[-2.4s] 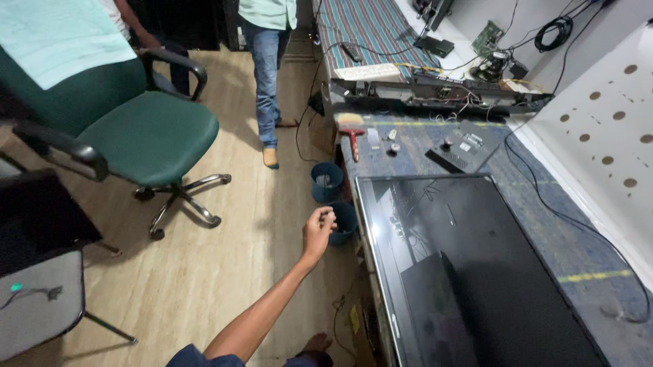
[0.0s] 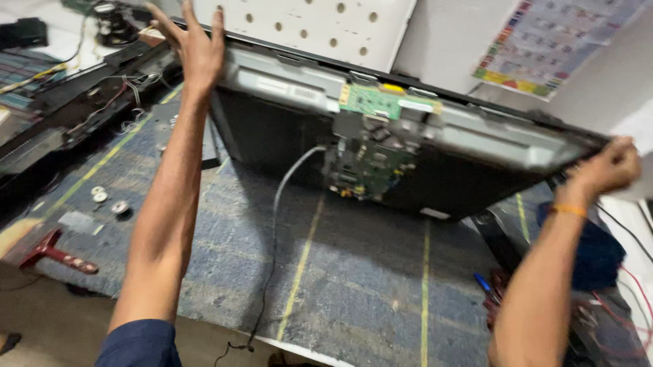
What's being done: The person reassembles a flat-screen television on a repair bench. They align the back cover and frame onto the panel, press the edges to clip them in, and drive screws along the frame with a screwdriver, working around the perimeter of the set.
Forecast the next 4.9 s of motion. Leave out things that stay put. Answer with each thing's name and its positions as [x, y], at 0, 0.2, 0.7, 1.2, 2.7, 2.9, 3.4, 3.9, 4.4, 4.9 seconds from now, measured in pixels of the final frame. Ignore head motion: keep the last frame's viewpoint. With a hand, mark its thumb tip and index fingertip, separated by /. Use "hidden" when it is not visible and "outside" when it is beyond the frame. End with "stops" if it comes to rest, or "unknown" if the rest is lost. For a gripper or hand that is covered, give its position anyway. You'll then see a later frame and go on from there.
flat-screen television: [383, 143] [371, 133] [345, 128] [336, 123] [307, 114] [305, 115] [301, 117] [299, 121] [295, 122] [294, 118]
orange and black screwdriver-like pry tool: hidden [614, 124] [593, 118] [593, 121] [595, 151] [593, 147] [560, 156] [559, 146] [574, 130] [612, 140]
left hand: [221, 6]/outside [261, 19]/[230, 1] [446, 84]/[430, 79] [446, 79]/[428, 80] [528, 99]/[499, 99] [527, 99]/[499, 96] [526, 102]/[498, 98] [530, 105]/[497, 102] [529, 102]/[488, 106] [520, 101]/[483, 101]
right hand: [627, 133]/[603, 144] [617, 118]/[590, 133] [593, 115]/[569, 123] [595, 118]/[572, 119] [578, 139]/[579, 128] [573, 129]/[577, 120] [546, 129]/[555, 121] [554, 130]/[553, 118] [551, 116]/[562, 110] [591, 125]/[587, 122]

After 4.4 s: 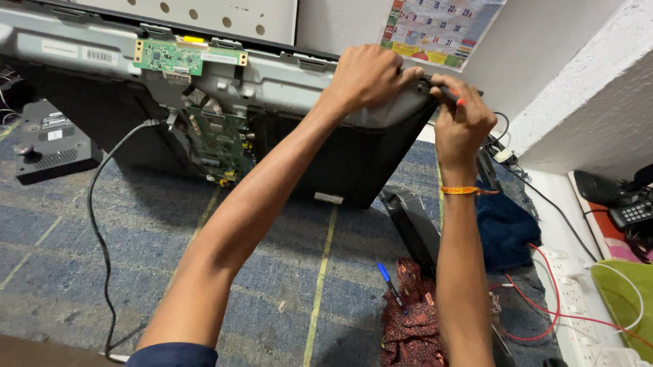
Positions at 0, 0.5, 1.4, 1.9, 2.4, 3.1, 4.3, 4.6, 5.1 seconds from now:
flat-screen television: [204, 112] [204, 109] [201, 108] [197, 106] [196, 105] [191, 105] stops
orange and black screwdriver-like pry tool: [455, 99] [498, 108] [439, 144] [426, 144] [402, 145] [446, 131] [411, 139] [421, 131] [451, 115]
left hand: [420, 72]/[385, 80] [413, 72]/[383, 75] [429, 80]/[404, 83] [436, 86]/[405, 82] [433, 81]/[396, 85] [424, 68]/[398, 79] [433, 75]/[400, 84] stops
right hand: [433, 86]/[439, 78] [477, 92]/[474, 90] [430, 125]/[430, 116] [418, 119]/[425, 112] [408, 118]/[416, 109] [436, 113]/[441, 112] [419, 104]/[424, 101] [420, 102]/[426, 94] [438, 97]/[441, 96]

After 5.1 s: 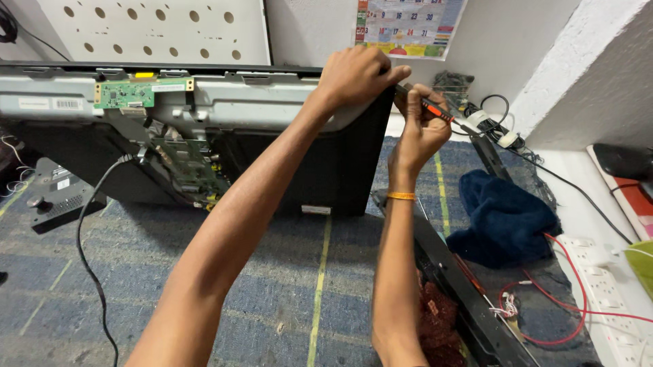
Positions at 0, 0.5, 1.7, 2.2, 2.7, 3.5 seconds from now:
orange and black screwdriver-like pry tool: [433, 109] [427, 142] [381, 146] [387, 144] [379, 136] [404, 121]
left hand: [409, 71]/[381, 82] [406, 71]/[370, 86] [399, 76]/[367, 84] [396, 73]/[370, 81] [395, 71]/[364, 81] [395, 66]/[365, 79]
right hand: [416, 92]/[420, 91] [422, 127]/[421, 120] [375, 116]/[385, 109] [380, 113]/[387, 105] [375, 108]/[381, 102] [385, 101]/[387, 99]

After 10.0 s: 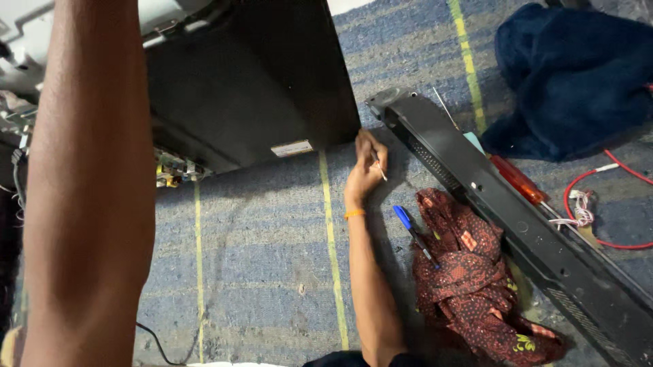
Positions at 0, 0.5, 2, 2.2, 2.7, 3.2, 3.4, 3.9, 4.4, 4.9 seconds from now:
flat-screen television: hidden [85, 113] [131, 57] [135, 61] [108, 82] [108, 102] [89, 107] [76, 113] [95, 95] [153, 84]
orange and black screwdriver-like pry tool: [377, 163] hidden hidden outside outside outside outside outside outside outside
right hand: [374, 141]/[372, 138] [385, 5]/outside [105, 14]/outside outside outside outside outside outside outside outside

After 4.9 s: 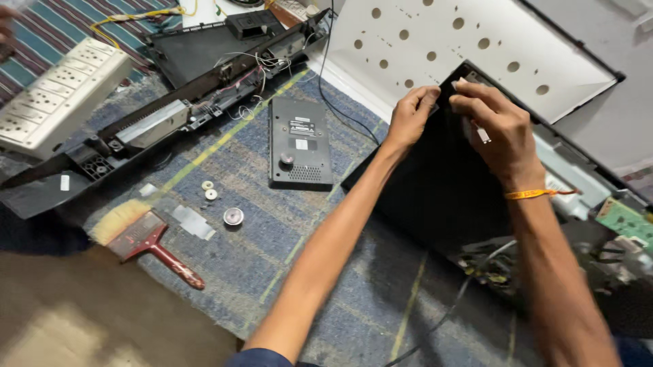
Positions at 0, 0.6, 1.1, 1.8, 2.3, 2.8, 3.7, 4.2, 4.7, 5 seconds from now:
flat-screen television: [520, 224] [498, 224] [505, 221] [509, 224] [511, 217] [508, 221] [508, 219] [508, 212] [506, 216] [517, 211]
orange and black screwdriver-like pry tool: [477, 124] [477, 127] [453, 132] [442, 114] [429, 52] [481, 102] [434, 153] [424, 130] [432, 144] [438, 153]
left hand: [435, 91]/[440, 92] [445, 94]/[450, 96] [444, 93]/[454, 96] [445, 92]/[449, 98] [440, 80]/[445, 103] [415, 113]/[419, 111] [402, 130]/[404, 133] [410, 117]/[415, 119] [410, 114]/[412, 134] [410, 116]/[419, 129]
right hand: [472, 114]/[458, 96] [471, 109]/[461, 107] [457, 116]/[441, 104] [456, 103]/[441, 97] [441, 60]/[435, 54] [461, 98]/[461, 93] [436, 143]/[422, 136] [430, 128]/[417, 120] [418, 103]/[415, 99] [430, 146]/[421, 140]

